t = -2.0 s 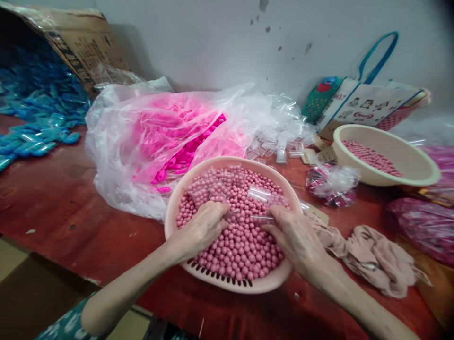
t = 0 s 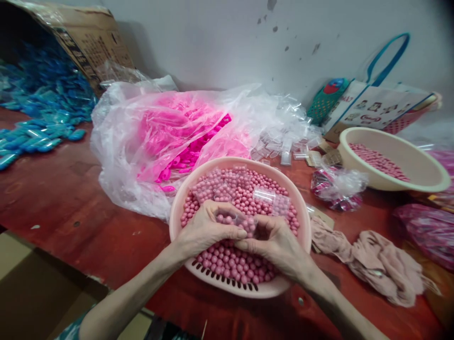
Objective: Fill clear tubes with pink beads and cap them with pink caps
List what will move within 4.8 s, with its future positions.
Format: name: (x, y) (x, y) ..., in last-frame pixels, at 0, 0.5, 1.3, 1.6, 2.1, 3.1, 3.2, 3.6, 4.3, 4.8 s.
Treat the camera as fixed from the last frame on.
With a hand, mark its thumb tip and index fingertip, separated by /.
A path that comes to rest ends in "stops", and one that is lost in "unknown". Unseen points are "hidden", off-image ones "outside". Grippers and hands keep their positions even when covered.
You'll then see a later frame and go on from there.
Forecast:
clear plastic tube: (226, 219) (224, 215) (223, 209) (224, 207) (232, 210) (237, 220) (236, 221) (239, 219) (237, 197) hidden
clear plastic tube: (249, 226) (247, 221) (263, 175) (243, 181) (240, 181) (240, 181) (240, 181) (240, 181) hidden hidden
left hand: (245, 236)/(246, 223) (240, 232)/(242, 219) (234, 220)/(234, 209) (235, 219)/(234, 212) (236, 229)/(238, 219) (234, 230)/(241, 219) (234, 231)/(242, 221) (240, 231)/(241, 229) (230, 219)/(233, 215) (237, 220)/(244, 217)
right hand: (238, 242)/(242, 239) (243, 232)/(240, 221) (260, 185)/(261, 178) (247, 189)/(244, 183) (230, 215)/(231, 211) (243, 223)/(244, 223) (243, 223)/(245, 220) (242, 227)/(240, 215) (242, 203)/(234, 199) (272, 206)/(268, 199)

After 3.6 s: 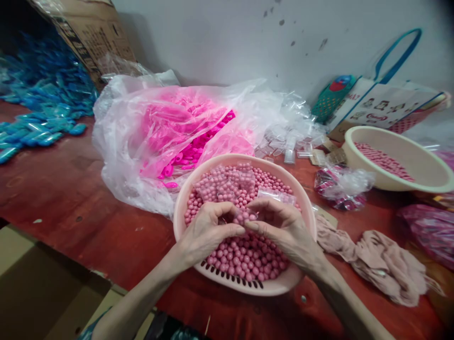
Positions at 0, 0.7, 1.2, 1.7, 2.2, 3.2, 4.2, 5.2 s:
clear plastic tube: (244, 216) (242, 194) hidden hidden hidden hidden hidden hidden
clear plastic tube: (268, 195) (267, 195) (266, 195) (265, 201) (268, 213) (266, 219) (255, 221) (250, 224)
left hand: (246, 228)/(246, 226) (235, 216)/(237, 212) (242, 217)/(249, 215) (245, 215)/(252, 208) (245, 213)/(252, 211) (228, 227)/(235, 214) (257, 237)/(259, 226) (249, 229)/(248, 233)
right hand: (248, 224)/(246, 212) (246, 200)/(239, 196) (276, 204)/(272, 197) (281, 210)/(268, 208) (280, 219)/(271, 222) (271, 227)/(262, 212) (257, 237)/(263, 226) (259, 235)/(261, 231)

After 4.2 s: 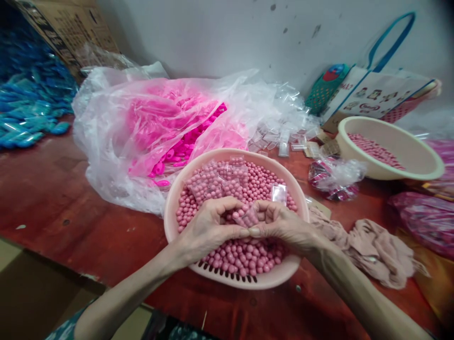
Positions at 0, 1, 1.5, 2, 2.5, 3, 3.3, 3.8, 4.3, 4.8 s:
clear plastic tube: (247, 216) (242, 219) (190, 200) (196, 198) (198, 197) (198, 197) hidden hidden hidden hidden
clear plastic tube: (279, 194) (279, 194) (279, 193) (270, 188) (257, 199) (241, 212) (240, 218) (241, 220) (236, 213) (223, 199)
left hand: (250, 232)/(251, 221) (242, 225)/(240, 229) (196, 212)/(190, 193) (197, 205)/(194, 190) (219, 226)/(227, 220) (238, 228)/(239, 219) (240, 224)/(241, 224) (238, 224)/(233, 229) (234, 218)/(231, 221) (211, 204)/(214, 197)
right hand: (249, 233)/(256, 221) (251, 231)/(254, 226) (279, 197)/(274, 195) (273, 199)/(272, 179) (257, 226)/(247, 230) (240, 223)/(241, 221) (238, 227)/(237, 218) (240, 226)/(238, 225) (250, 218)/(248, 205) (230, 206)/(231, 210)

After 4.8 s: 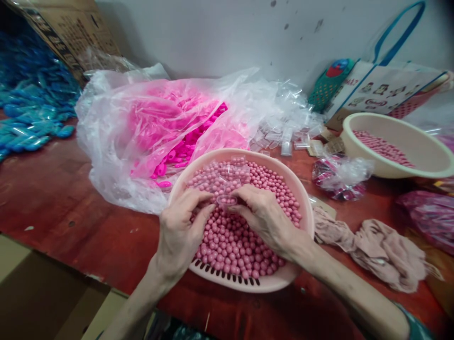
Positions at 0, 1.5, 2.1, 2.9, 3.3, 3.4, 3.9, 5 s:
clear plastic tube: (225, 200) (237, 194) hidden hidden hidden hidden hidden hidden
clear plastic tube: hidden hidden (284, 191) (216, 224) (226, 224) (228, 224) (239, 224) (234, 219)
clear plastic tube: hidden hidden (303, 186) (270, 199) (259, 205) (259, 209) (252, 208) (249, 218)
clear plastic tube: hidden hidden (293, 187) (274, 238) stops
left hand: (213, 205)/(216, 198) (206, 208)/(207, 203) (234, 218)/(234, 202) (218, 227)/(227, 222) (228, 239)/(245, 217) (228, 238)/(241, 214) (245, 234)/(243, 226) (246, 223)/(243, 225)

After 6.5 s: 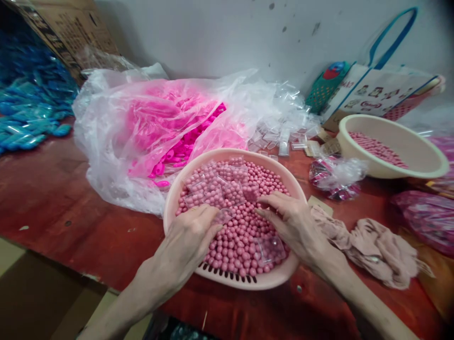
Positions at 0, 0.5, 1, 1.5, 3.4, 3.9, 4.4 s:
clear plastic tube: (223, 216) (235, 213) (248, 210) (248, 208) (215, 208) (219, 208) hidden
left hand: (213, 231)/(224, 222) (240, 225)/(246, 225) (248, 221)/(253, 219) (250, 221)/(255, 211) (217, 219)/(215, 209) (216, 216)/(219, 206) (226, 208)/(223, 216)
right hand: (263, 209)/(259, 210) (268, 219)/(254, 215) (264, 213)/(254, 205) (267, 210)/(257, 200) unknown

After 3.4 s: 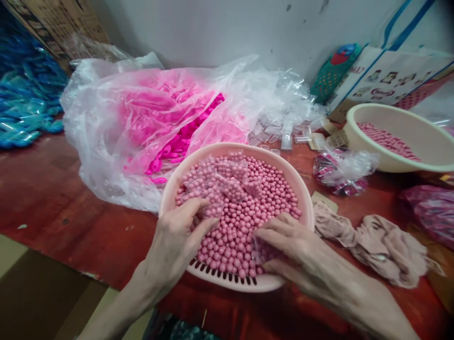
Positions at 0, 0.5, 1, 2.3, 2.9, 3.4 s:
left hand: (214, 218)/(212, 208) (213, 214)/(217, 204) (224, 207)/(221, 214) (238, 227)/(240, 222) (234, 228)/(237, 225) (232, 228)/(234, 224)

